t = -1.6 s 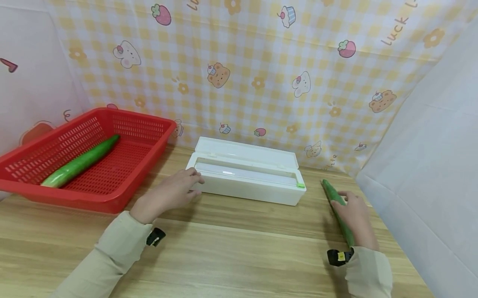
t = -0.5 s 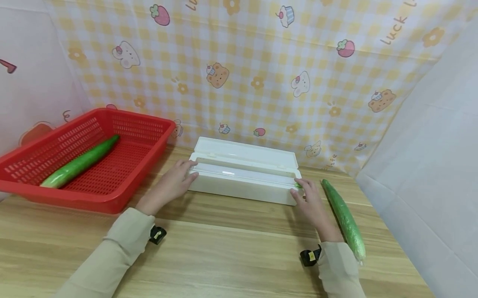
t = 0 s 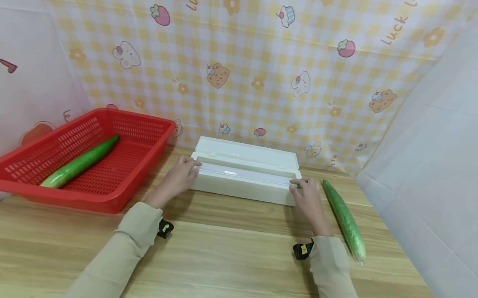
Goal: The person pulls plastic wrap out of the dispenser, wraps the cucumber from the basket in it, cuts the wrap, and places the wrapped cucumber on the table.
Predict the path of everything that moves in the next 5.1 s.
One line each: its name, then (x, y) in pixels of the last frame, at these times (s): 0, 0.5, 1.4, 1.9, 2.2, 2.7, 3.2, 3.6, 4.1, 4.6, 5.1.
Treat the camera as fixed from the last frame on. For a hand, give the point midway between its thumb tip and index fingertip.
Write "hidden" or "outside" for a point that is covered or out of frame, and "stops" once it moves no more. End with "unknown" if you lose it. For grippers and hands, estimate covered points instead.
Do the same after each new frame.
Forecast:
clear plastic wrap sheet: hidden (246, 176) (246, 174) (247, 171) (247, 169) (248, 163) (248, 159) (250, 155) (251, 153) (252, 150) (250, 155)
left hand: (196, 168) (197, 170) (196, 163) (196, 154) (195, 149) (195, 140) (192, 130) (190, 125) (187, 119) (183, 114) (179, 111)
right hand: (289, 184) (289, 183) (292, 180) (297, 173) (300, 170) (306, 163) (314, 157) (321, 154) (328, 150) (335, 148) (326, 149)

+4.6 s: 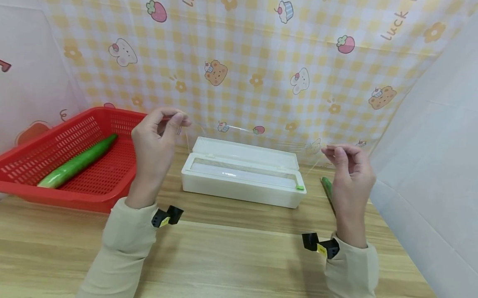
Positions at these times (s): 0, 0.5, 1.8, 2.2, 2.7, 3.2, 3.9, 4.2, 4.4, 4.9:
clear plastic wrap sheet: (250, 150) (248, 155) (235, 206) (231, 235) stops
left hand: (180, 113) (176, 110) (156, 177) (152, 254) (159, 270) (173, 213) (179, 181) (182, 177) (181, 173) (153, 141)
right hand: (334, 146) (325, 148) (326, 238) (295, 282) (280, 286) (298, 218) (299, 199) (296, 194) (274, 186) (145, 205)

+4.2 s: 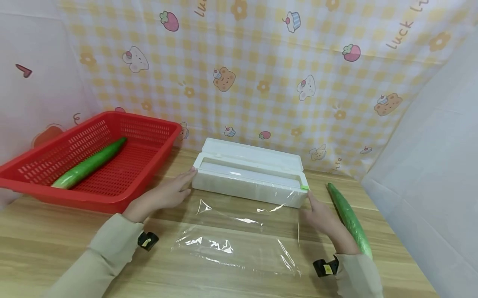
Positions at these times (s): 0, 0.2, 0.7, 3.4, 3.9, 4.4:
green cucumber: (90, 165) (90, 165) (90, 165) (115, 161) (102, 153) (89, 145)
left hand: (190, 179) (190, 176) (165, 144) (108, 174) unknown
right hand: (302, 198) (281, 190) (156, 206) (125, 205) (125, 206) unknown

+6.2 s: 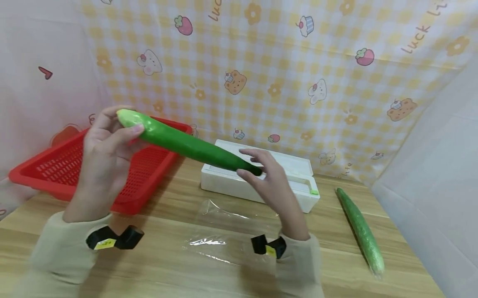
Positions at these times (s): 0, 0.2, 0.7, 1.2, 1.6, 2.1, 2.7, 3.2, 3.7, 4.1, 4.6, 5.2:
green cucumber: (190, 145) (209, 153) (252, 208) (249, 232) (250, 234) (251, 235) stops
clear plastic wrap sheet: (246, 234) (246, 234) (246, 234) (246, 234) (246, 234) (246, 234) (255, 243) (254, 240) (258, 223) (259, 221) (260, 220) (260, 213)
left hand: (132, 116) (154, 127) (206, 196) (212, 224) (213, 225) (215, 228) (221, 225) (220, 230) (222, 247) (222, 235) (225, 228) (223, 225)
right hand: (236, 161) (253, 171) (284, 218) (280, 241) (280, 243) (277, 241) (270, 276) (276, 270) (278, 251) (280, 239) (284, 252) (291, 241)

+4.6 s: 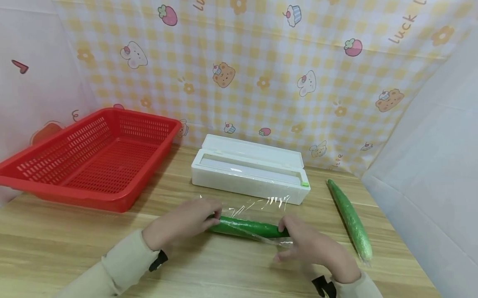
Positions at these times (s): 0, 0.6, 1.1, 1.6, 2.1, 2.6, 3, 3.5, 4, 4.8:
right hand: (274, 245) (281, 234) (281, 230) (280, 231) (280, 229) (282, 224) (279, 229) (277, 227) (270, 236) (272, 226)

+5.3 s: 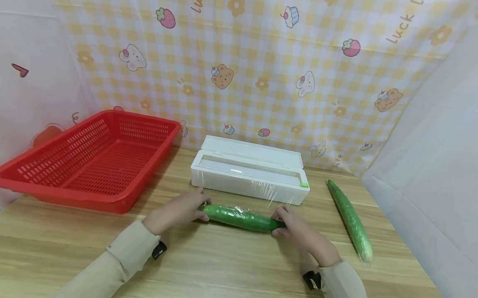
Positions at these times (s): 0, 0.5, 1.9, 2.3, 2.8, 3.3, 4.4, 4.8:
green cucumber: (241, 218) (242, 213) (245, 202) stops
clear plastic wrap sheet: (244, 203) (245, 200) (246, 194) (247, 194) (247, 194) (247, 194) (240, 192) (240, 192)
left hand: (207, 214) (206, 208) (205, 195) (206, 196) (222, 197) (222, 197) (273, 200) (292, 193)
right hand: (271, 228) (272, 220) (273, 211) (273, 211) (274, 210) (270, 209) (298, 196) (298, 197)

